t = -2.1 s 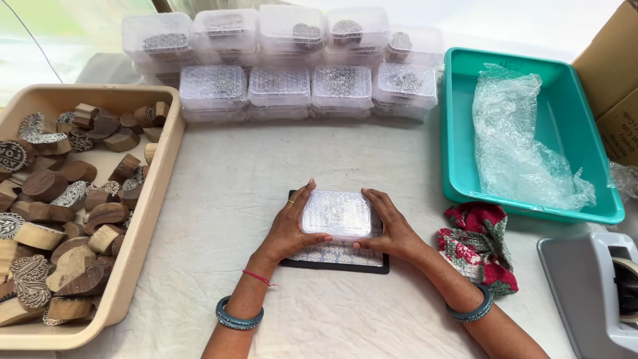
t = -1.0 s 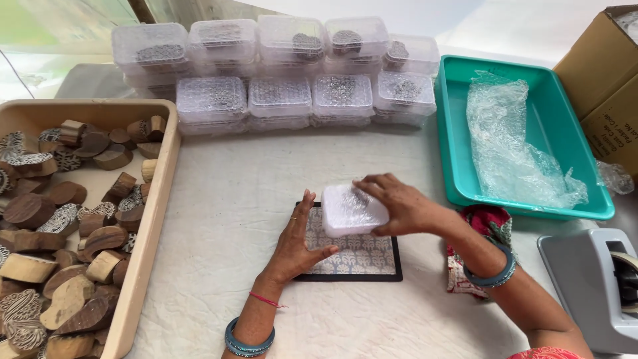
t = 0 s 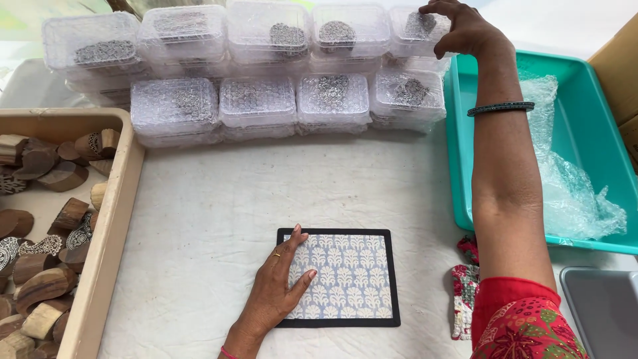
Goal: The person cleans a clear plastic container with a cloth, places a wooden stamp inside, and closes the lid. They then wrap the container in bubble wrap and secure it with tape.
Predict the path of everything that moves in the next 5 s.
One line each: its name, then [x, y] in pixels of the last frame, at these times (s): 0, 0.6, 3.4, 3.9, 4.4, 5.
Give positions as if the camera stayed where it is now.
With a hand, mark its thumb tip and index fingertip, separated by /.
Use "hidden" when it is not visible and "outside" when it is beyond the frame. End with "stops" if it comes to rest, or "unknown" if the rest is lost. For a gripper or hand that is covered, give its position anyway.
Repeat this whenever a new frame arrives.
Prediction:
empty clear plastic container with hinged lid: hidden hidden hidden outside outside [317, 270]
right hand: [435, 59]/[423, 9] [445, 57]/[448, 13] unknown

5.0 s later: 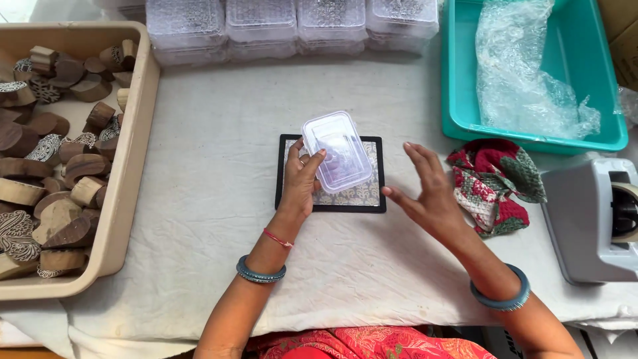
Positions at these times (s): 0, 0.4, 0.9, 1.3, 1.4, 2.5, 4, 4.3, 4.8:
empty clear plastic container with hinged lid: [337, 152] [340, 144] [324, 151] [350, 169] [353, 158] [366, 175] [352, 165] [353, 169] [356, 169]
red, green and white patterned cloth: [493, 184] [493, 184] [493, 184] [493, 184] [493, 184] [493, 184] [356, 137] [363, 118] [385, 127]
left hand: [323, 152]/[310, 137] [312, 146]/[322, 136] [294, 145]/[330, 137] [305, 149]/[344, 149] [301, 150]/[332, 140] [337, 141]/[355, 146] [333, 146]/[348, 133] [322, 143]/[348, 138] [319, 144]/[347, 141]
right hand: [384, 190]/[407, 144] [343, 182]/[362, 124] [363, 172]/[352, 134] [376, 195]/[354, 133] [372, 192]/[361, 127] [400, 127]/[394, 133] [369, 155]/[359, 137] [370, 133]/[362, 117] [388, 145]/[382, 132]

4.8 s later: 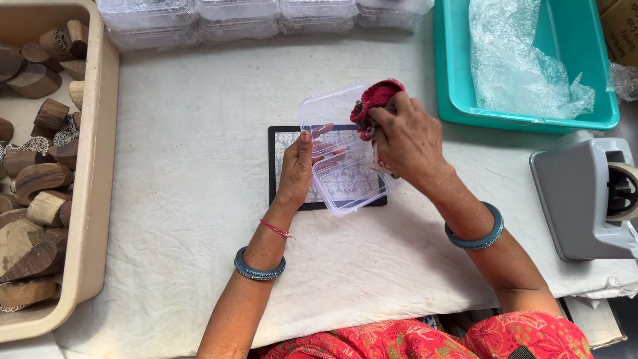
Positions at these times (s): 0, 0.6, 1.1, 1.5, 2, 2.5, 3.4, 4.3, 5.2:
empty clear plastic container with hinged lid: [344, 158] [346, 156] [324, 145] [326, 140] [314, 125] [322, 126] [306, 136] [277, 116] [339, 146]
red, green and white patterned cloth: [377, 112] [375, 127] [369, 147] [357, 135] [324, 171] [336, 174] [339, 152] [328, 156] [386, 190]
left hand: [303, 132]/[332, 126] [315, 137]/[332, 118] [287, 133]/[303, 105] [306, 128]/[318, 117] [290, 126]/[312, 115] [302, 134]/[314, 121] [275, 117]/[301, 121] [239, 127]/[266, 117] [299, 119]/[306, 92]
right hand: [378, 131]/[371, 116] [378, 129]/[374, 110] [388, 140]/[373, 123] [355, 159]/[351, 140] [325, 183]/[307, 159] [330, 170]/[329, 154] [349, 177]/[337, 146] [336, 171]/[331, 139] [377, 123]/[363, 118]

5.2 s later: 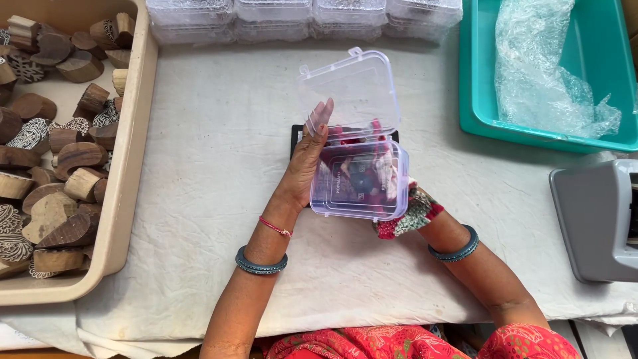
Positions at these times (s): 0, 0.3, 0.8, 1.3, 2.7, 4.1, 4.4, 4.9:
empty clear plastic container with hinged lid: [356, 155] [352, 147] [306, 122] [314, 120] [358, 151] [367, 170] [358, 162] [352, 162]
red, green and white patterned cloth: [399, 199] [414, 184] [380, 174] [357, 167] [473, 108] [424, 157] [363, 155] [396, 179]
left hand: [321, 126]/[328, 103] [319, 125]/[317, 105] [271, 125]/[291, 120] [308, 141]/[305, 130] [327, 142]/[329, 132] [347, 155]/[349, 130] [339, 150]/[340, 134] [335, 150]/[334, 133]
right hand: [393, 136]/[380, 131] [398, 136]/[386, 128] [388, 169]/[382, 153] [363, 180]/[361, 159] [495, 92]/[490, 77] [432, 143]/[422, 124] [363, 178]/[355, 148] [397, 187]/[386, 167]

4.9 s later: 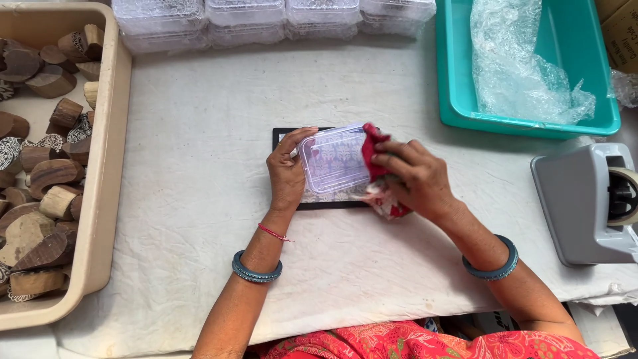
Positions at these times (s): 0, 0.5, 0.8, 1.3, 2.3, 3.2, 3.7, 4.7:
empty clear plastic container with hinged lid: [337, 160] [332, 147] [344, 156] [335, 150] [327, 149] [331, 141] [328, 138] [315, 128]
red, green and white patterned cloth: [382, 175] [375, 210] [339, 159] [365, 183] [363, 171] [347, 178] [353, 164] [325, 197]
left hand: [320, 148]/[317, 131] [305, 141]/[299, 125] [320, 150]/[322, 133] [305, 135]/[308, 126] [298, 137]/[304, 127] [303, 134]/[323, 140] [297, 134]/[315, 123] [278, 135]/[299, 122]
right hand: [383, 182]/[371, 163] [393, 209]/[377, 185] [358, 185]/[339, 153] [368, 198]/[348, 184] [375, 160]/[359, 142] [349, 159]/[335, 136] [344, 161]/[335, 136] [316, 191]/[294, 165]

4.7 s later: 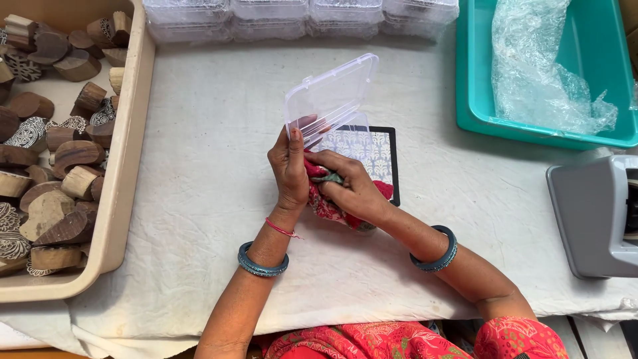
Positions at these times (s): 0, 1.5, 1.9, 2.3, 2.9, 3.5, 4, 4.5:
empty clear plastic container with hinged lid: [329, 125] [312, 120] [325, 129] [347, 138] [347, 136] [348, 147] stops
red, green and white patterned cloth: [334, 194] [340, 205] [366, 222] [458, 207] [478, 199] stops
left hand: [292, 130]/[313, 118] [267, 128]/[295, 124] [282, 116]/[296, 112] [318, 107]/[311, 108] [328, 165]/[316, 139] [240, 128]/[227, 109] [48, 114]/[39, 103] [92, 117]/[66, 117]
right hand: [326, 187]/[306, 161] [335, 179]/[324, 165] [364, 193]/[350, 190] [463, 187]/[470, 155] [375, 181]/[369, 166] [372, 196]/[373, 166] [371, 197]/[377, 165] [375, 194]/[380, 165]

